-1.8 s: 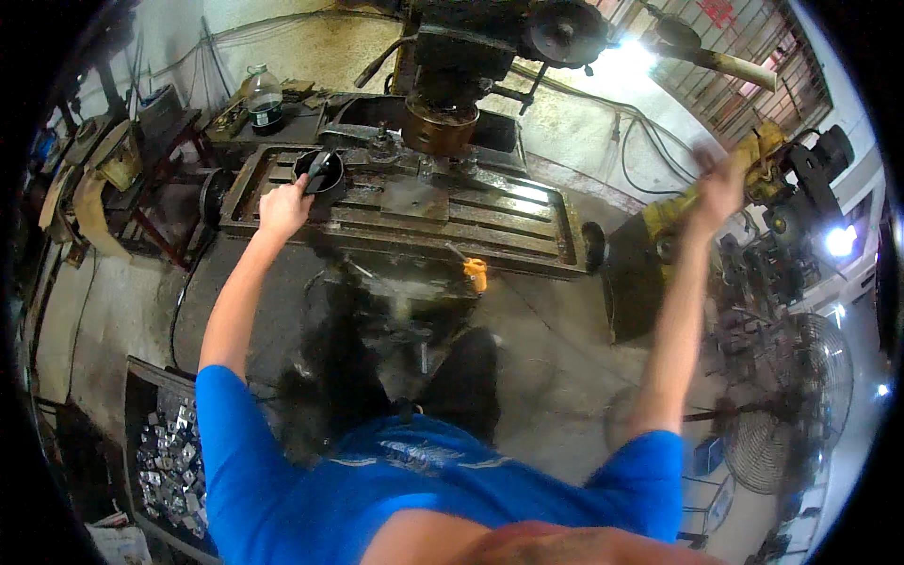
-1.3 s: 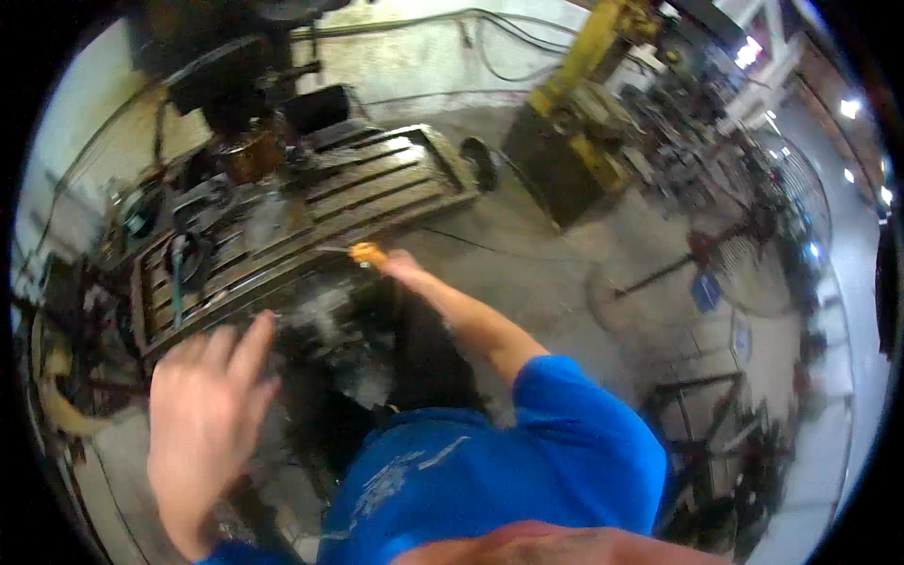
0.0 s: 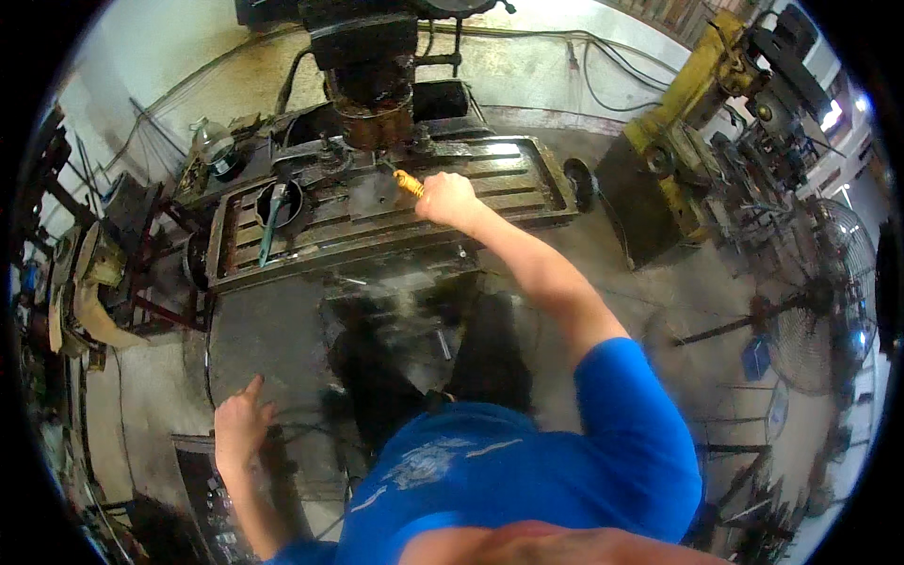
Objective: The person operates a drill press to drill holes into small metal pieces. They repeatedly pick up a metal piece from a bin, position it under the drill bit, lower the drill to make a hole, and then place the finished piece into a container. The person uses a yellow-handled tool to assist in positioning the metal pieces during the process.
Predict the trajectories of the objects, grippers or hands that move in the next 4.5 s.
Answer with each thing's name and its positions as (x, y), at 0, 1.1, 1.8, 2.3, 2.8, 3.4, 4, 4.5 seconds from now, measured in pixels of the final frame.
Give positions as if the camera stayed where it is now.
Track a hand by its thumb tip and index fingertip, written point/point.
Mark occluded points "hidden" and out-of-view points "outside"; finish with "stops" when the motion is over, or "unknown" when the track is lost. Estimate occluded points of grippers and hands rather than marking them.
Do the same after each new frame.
yellow air blow gun: (408, 184) (389, 357) (398, 354) (313, 406) (283, 381) (336, 345) (443, 234) (445, 205)
small square metal piece: hidden hidden (211, 478) (191, 466) (214, 399) (238, 364) (307, 291) (365, 188)
left hand: (270, 409)/(259, 379) (216, 457)/(207, 446) (217, 480)/(208, 479) (206, 459)/(184, 453) (234, 403)/(210, 387) (257, 364)/(239, 350) (306, 292)/(313, 283) (379, 200)/(355, 195)
right hand: (429, 204)/(436, 200) (435, 358)/(420, 357) (439, 356)/(429, 351) (351, 405)/(344, 391) (321, 389)/(326, 374) (377, 357)/(379, 345) (466, 261)/(476, 256) (464, 234)/(467, 239)

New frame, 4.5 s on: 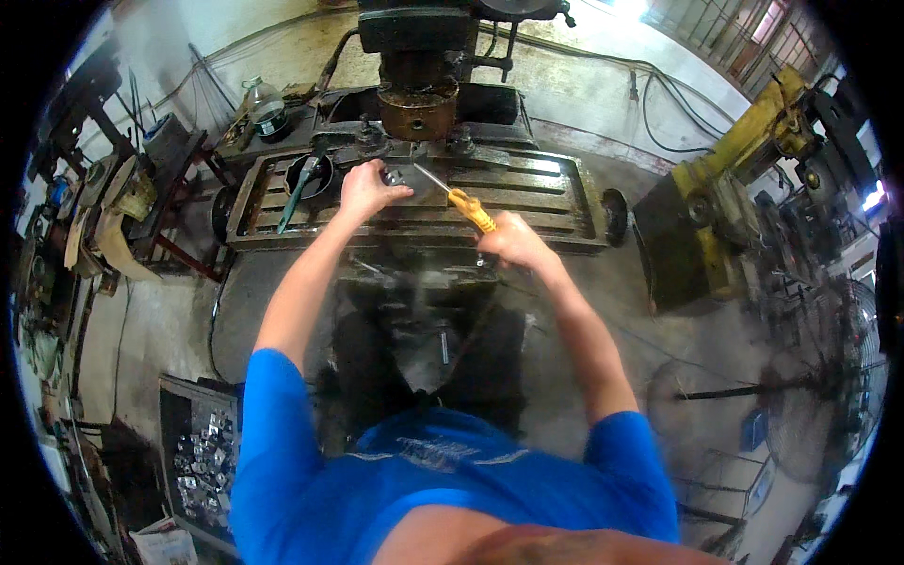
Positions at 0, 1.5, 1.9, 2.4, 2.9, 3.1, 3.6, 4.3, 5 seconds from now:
yellow air blow gun: (470, 209) (483, 256) stops
green-handled brush: (297, 192) (297, 192) (297, 192) (297, 192) (297, 192) (297, 192) (297, 192) (357, 183) (379, 170)
drill press feed lever: outside outside (667, 69) (658, 85) (665, 82) (661, 93) (658, 94) (655, 90) (650, 100)
small square metal piece: (394, 177) (417, 156) stops
left hand: (406, 191)/(384, 181) (417, 170)/(408, 152) (417, 169)/(403, 156) (416, 170)/(407, 153) (419, 167)/(398, 160) (418, 168)/(405, 154) (337, 191)/(335, 165) (339, 193)/(342, 187) (366, 177)/(368, 172)

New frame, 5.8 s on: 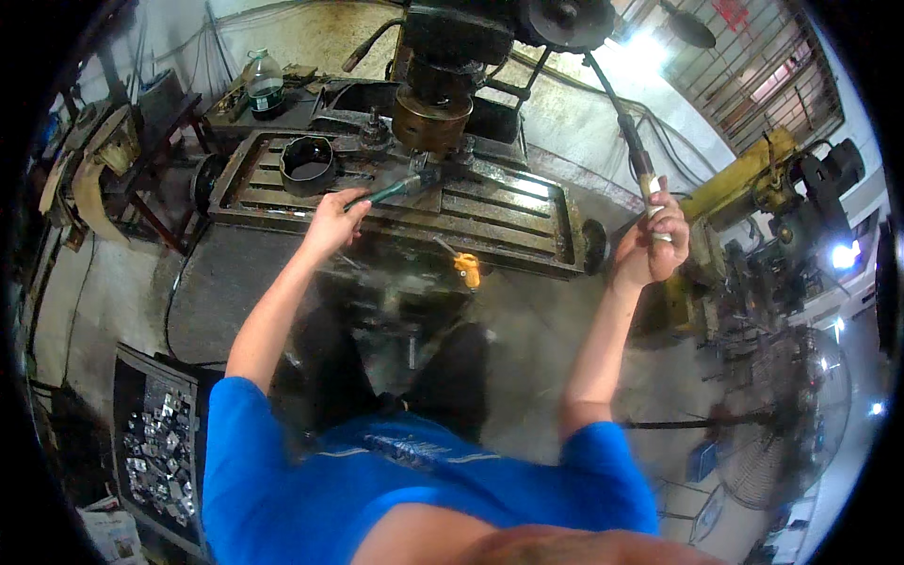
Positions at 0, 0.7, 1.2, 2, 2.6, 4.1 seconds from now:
yellow air blow gun: (466, 267) (466, 267) (466, 267) (466, 267) (466, 267) (448, 321)
green-handled brush: (387, 191) (386, 189) (393, 186) (402, 174) (397, 167) (291, 176)
drill press feed lever: (638, 155) (640, 150) (657, 143) (705, 109) (718, 64) (728, 64)
left hand: (368, 204)/(370, 195) (369, 205)/(367, 191) (376, 201)/(375, 184) (389, 195)/(389, 181) (386, 188)/(385, 172) (444, 305)/(448, 307)
right hand: (664, 238)/(655, 228) (667, 235)/(657, 224) (688, 220)/(682, 206) (764, 152)/(753, 139) (789, 78)/(780, 73) (450, 349)/(443, 315)

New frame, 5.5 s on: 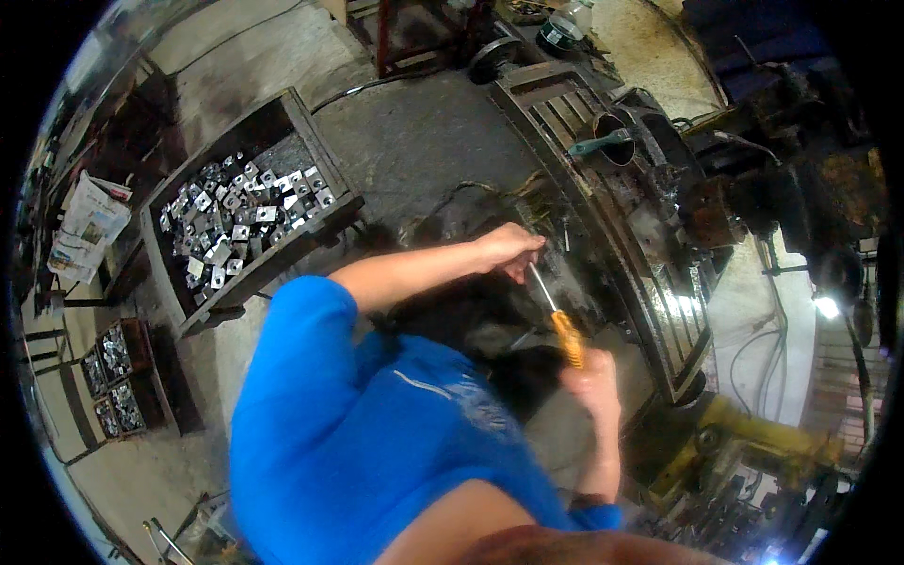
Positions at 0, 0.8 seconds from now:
small square metal piece: (534, 254) (283, 180)
left hand: (542, 240)/(531, 259) (277, 193)/(276, 176)

